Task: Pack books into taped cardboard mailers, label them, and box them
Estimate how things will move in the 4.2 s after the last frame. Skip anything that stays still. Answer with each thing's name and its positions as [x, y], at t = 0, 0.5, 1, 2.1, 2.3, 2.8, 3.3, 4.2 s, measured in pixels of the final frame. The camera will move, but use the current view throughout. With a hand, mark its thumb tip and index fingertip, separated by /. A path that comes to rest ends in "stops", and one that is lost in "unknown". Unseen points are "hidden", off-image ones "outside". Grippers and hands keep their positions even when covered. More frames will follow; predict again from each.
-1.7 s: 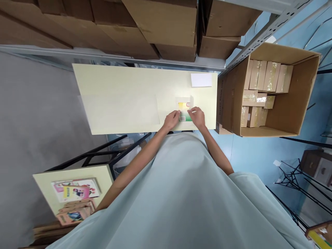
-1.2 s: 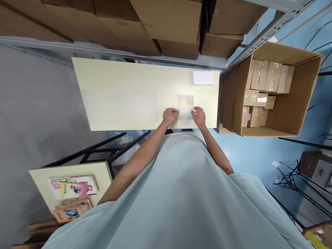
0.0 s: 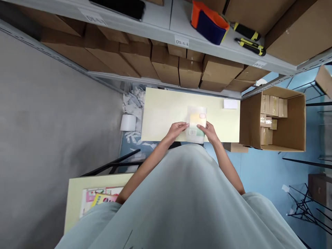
small yellow and green book: [197, 124] [168, 125] [169, 129] [159, 124] [158, 124] [159, 123] [161, 117] [148, 101]
translucent white wrapping sheet: [196, 124] [168, 125] [169, 129] [159, 126] [158, 124] [160, 123] [162, 116] [149, 101]
left hand: [190, 124]/[190, 126] [168, 127]/[170, 127] [163, 128]/[166, 125] [145, 124]/[150, 123] [144, 123]/[150, 121] [147, 122]/[149, 111] [139, 112]/[150, 117] [144, 104]/[145, 101]
right hand: [198, 125]/[199, 123] [168, 128]/[172, 127] [171, 127]/[175, 130] [168, 130]/[167, 123] [169, 129]/[166, 124] [166, 120]/[171, 119] [168, 120]/[167, 126] [156, 103]/[155, 100]

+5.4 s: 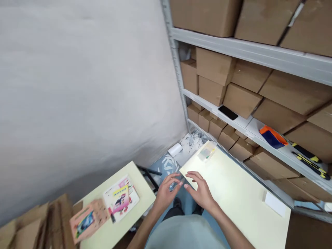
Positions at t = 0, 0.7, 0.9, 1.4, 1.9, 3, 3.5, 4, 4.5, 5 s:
small cardboard mailer box: [16, 235] [16, 235] [16, 235] hidden hidden [202, 222] [238, 191] [232, 177] [238, 173] [256, 175]
left hand: [180, 183]/[180, 185] [117, 220]/[121, 213] [83, 242]/[90, 234] outside outside [182, 188]/[185, 184] [217, 175]/[220, 174] [226, 169]/[230, 166] [220, 177]/[219, 172] [222, 179]/[224, 176]
right hand: [185, 186]/[183, 177] outside outside outside outside [213, 204]/[222, 190] [244, 197]/[239, 195] [248, 204]/[244, 203] [250, 200]/[249, 200] [241, 194]/[239, 192]

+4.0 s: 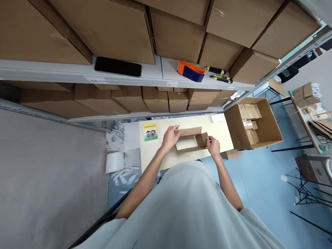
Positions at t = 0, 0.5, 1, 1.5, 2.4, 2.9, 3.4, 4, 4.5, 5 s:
small cardboard mailer box: [190, 140] [191, 137] [193, 134] [194, 135] [194, 138] [198, 131] [201, 130] [201, 129] [206, 121] [207, 124]
left hand: [180, 132]/[180, 127] [180, 143]/[177, 140] [183, 143]/[182, 139] [182, 142]/[177, 136] [180, 140]/[179, 139] [185, 131]/[184, 130] [186, 131]/[186, 129] [187, 128]/[186, 126] [192, 125]/[192, 122] [191, 127]/[191, 124]
right hand: [208, 138]/[206, 139] [208, 134]/[207, 135] [201, 137]/[199, 137] [204, 140]/[203, 137] [203, 136]/[203, 136] [207, 130]/[205, 130] [208, 131]/[206, 131] [208, 128]/[206, 129] [214, 122]/[211, 122] [215, 124]/[212, 124]

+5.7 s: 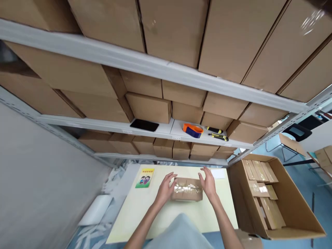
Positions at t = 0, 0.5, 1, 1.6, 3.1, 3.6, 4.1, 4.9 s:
orange and blue tape dispenser: [193, 130] [191, 130] [194, 166] [192, 194] [195, 207] [191, 211] [188, 215] [194, 201]
left hand: [175, 179]/[177, 176] [188, 143]/[190, 140] [189, 178]/[188, 174] [182, 202]/[181, 189] [175, 215]/[184, 206] [174, 219]/[180, 210] [171, 214]/[174, 204] [169, 195]/[170, 197]
right hand: [200, 173]/[199, 170] [194, 137]/[193, 131] [193, 174]/[194, 169] [188, 207]/[188, 200] [197, 214]/[198, 222] [195, 222]/[195, 224] [192, 229]/[195, 228] [192, 205]/[200, 205]

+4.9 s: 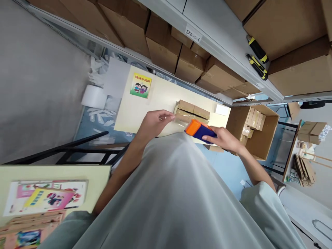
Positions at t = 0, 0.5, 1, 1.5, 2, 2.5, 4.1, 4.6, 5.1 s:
small cardboard mailer box: [192, 115] [192, 115] [192, 115] [192, 115] [193, 118] [195, 120] [200, 122] [201, 123] [201, 129]
orange and blue tape dispenser: [201, 131] [195, 114] [194, 114] [193, 115] [195, 119] [214, 127] [221, 136] [223, 138] [224, 144]
left hand: [175, 117]/[174, 119] [173, 107]/[173, 108] [179, 108]/[175, 109] [179, 109]/[179, 109] [180, 111]/[179, 109] [183, 112]/[181, 110] [195, 113]/[190, 112] [199, 112]/[195, 112] [195, 116]/[192, 112]
right hand: [202, 137]/[207, 137] [192, 116]/[201, 119] [191, 115]/[201, 119] [190, 119]/[200, 120] [192, 124]/[201, 125] [214, 132]/[217, 134] [223, 139]/[224, 141] [225, 142]/[226, 144] [223, 146]/[226, 149]

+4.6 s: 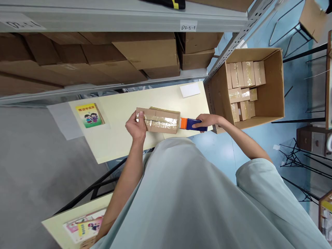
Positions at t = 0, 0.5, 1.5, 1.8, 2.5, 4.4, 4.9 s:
small cardboard mailer box: [159, 120] [171, 125] [171, 125] [163, 125] [136, 146] [149, 131] [111, 135]
orange and blue tape dispenser: [193, 124] [203, 129] [196, 123] [194, 121] outside outside outside
left hand: [142, 111]/[144, 112] [147, 117]/[146, 113] [180, 136]/[183, 121] [181, 135]/[181, 118] [58, 48]/outside [153, 126]/[151, 118] unknown
right hand: [190, 130]/[199, 130] [199, 133]/[207, 134] unknown

